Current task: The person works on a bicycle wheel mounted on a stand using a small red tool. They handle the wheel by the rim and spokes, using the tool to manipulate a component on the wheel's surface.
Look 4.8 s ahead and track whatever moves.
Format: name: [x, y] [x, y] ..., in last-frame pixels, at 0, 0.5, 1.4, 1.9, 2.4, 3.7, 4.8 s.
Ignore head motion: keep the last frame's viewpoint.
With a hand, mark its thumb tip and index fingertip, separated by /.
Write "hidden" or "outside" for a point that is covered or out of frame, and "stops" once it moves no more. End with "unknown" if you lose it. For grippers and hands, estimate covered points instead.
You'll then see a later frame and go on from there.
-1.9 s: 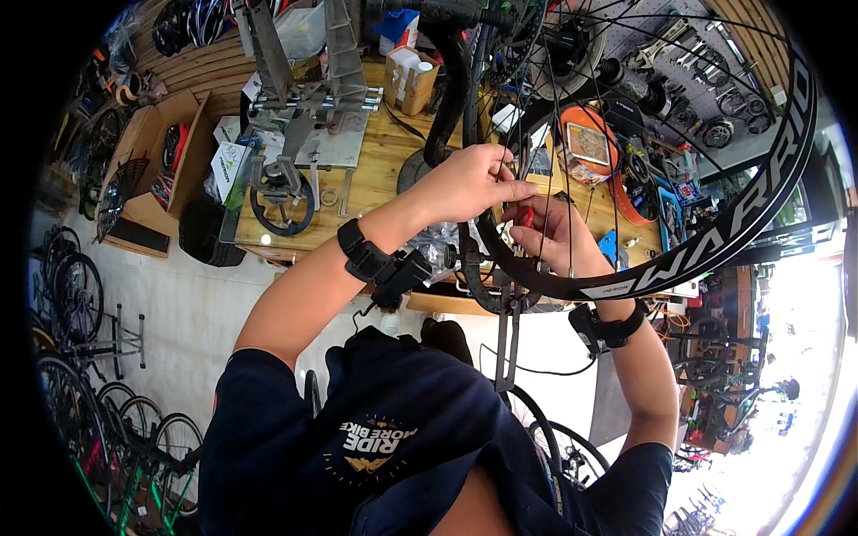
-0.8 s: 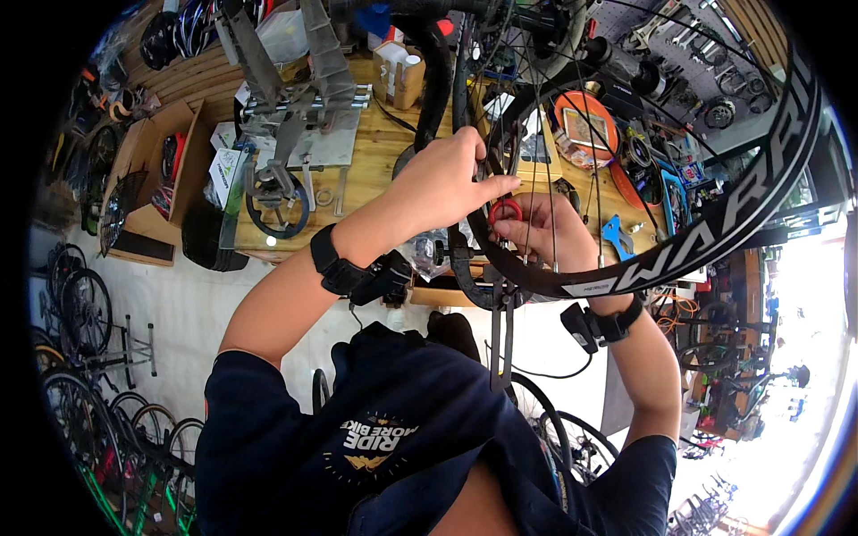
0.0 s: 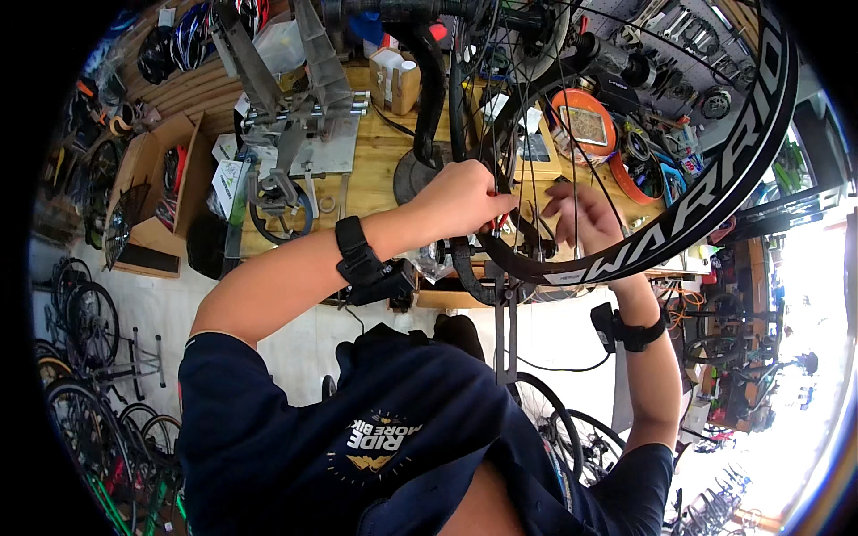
black Warrior bicycle wheel: [619, 121] [614, 129] [611, 130] [617, 133] [607, 129] [604, 129] [596, 142]
small red spoke wrench: [501, 217] [493, 213] [485, 201] [483, 203] [510, 219] [489, 207] [498, 204]
left hand: [508, 204]/[491, 215] [491, 211]/[516, 206] [501, 201]/[476, 195] [496, 199]/[485, 195] [509, 223]/[528, 214] [506, 210]/[491, 214] [523, 217]/[488, 217]
right hand: [566, 198]/[554, 195] [563, 280]/[586, 247] [530, 288]/[551, 258] [535, 294]/[550, 264] [639, 249]/[647, 211] [553, 280]/[572, 259] [575, 273]/[600, 246]

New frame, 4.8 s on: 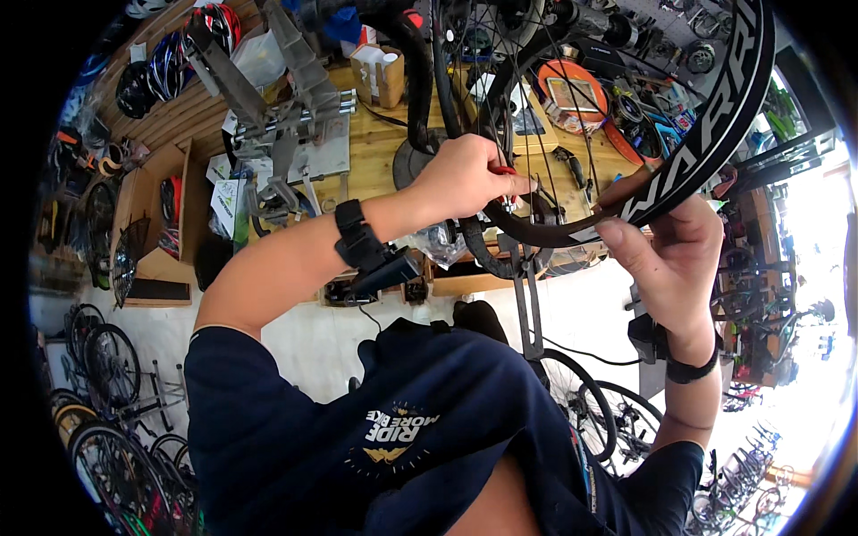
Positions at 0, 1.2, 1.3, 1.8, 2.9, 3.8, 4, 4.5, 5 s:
black Warrior bicycle wheel: [597, 99] [586, 164] [586, 166] [579, 182] [623, 208] [599, 83] [602, 86] stops
small red spoke wrench: [504, 178] [481, 171] [480, 169] [479, 168] [612, 124] [493, 168] [479, 150] [499, 190] [506, 185]
left hand: [531, 187]/[496, 192] [501, 174]/[459, 181] [501, 173]/[460, 179] [499, 168]/[479, 174] [622, 106]/[610, 141] [498, 172]/[481, 167] [483, 157]/[466, 151] [504, 188]/[510, 182] [504, 195]/[514, 188]
right hand: [595, 229]/[614, 200] [555, 236]/[569, 216] [555, 236]/[569, 214] [552, 236]/[569, 214] [620, 230]/[623, 142] [537, 253]/[554, 229] [531, 252]/[546, 227] [528, 249]/[543, 226] [523, 249]/[542, 232]

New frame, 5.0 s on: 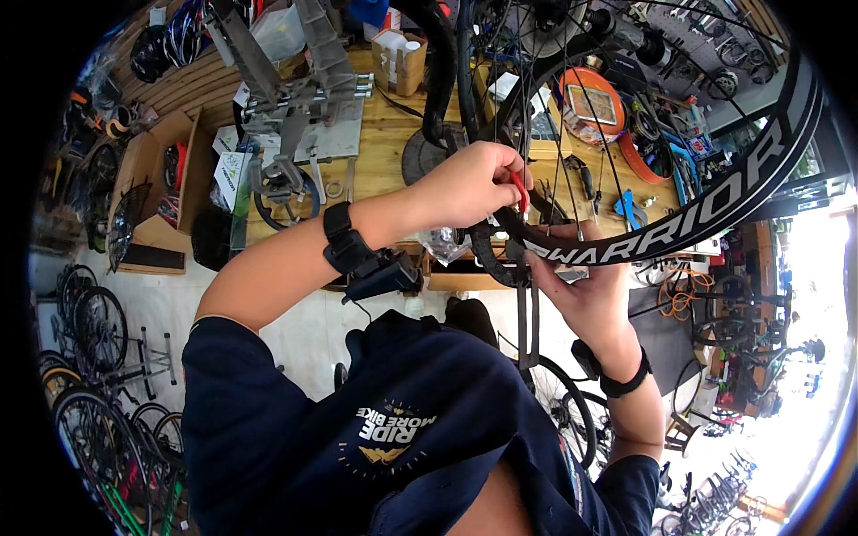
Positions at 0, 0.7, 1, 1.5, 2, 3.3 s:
small red spoke wrench: [519, 189] [519, 185] [519, 181] [498, 167] [496, 163] [476, 163]
left hand: [516, 199]/[527, 193] [544, 195]/[520, 194] [526, 184]/[508, 181] [501, 172]/[485, 170] [498, 167]/[478, 166] [474, 164]/[483, 162]
right hand: [531, 257]/[551, 242] [534, 263]/[557, 238] [612, 245]/[645, 208] [549, 258]/[578, 239] [550, 259]/[576, 238] [580, 250]/[602, 234]

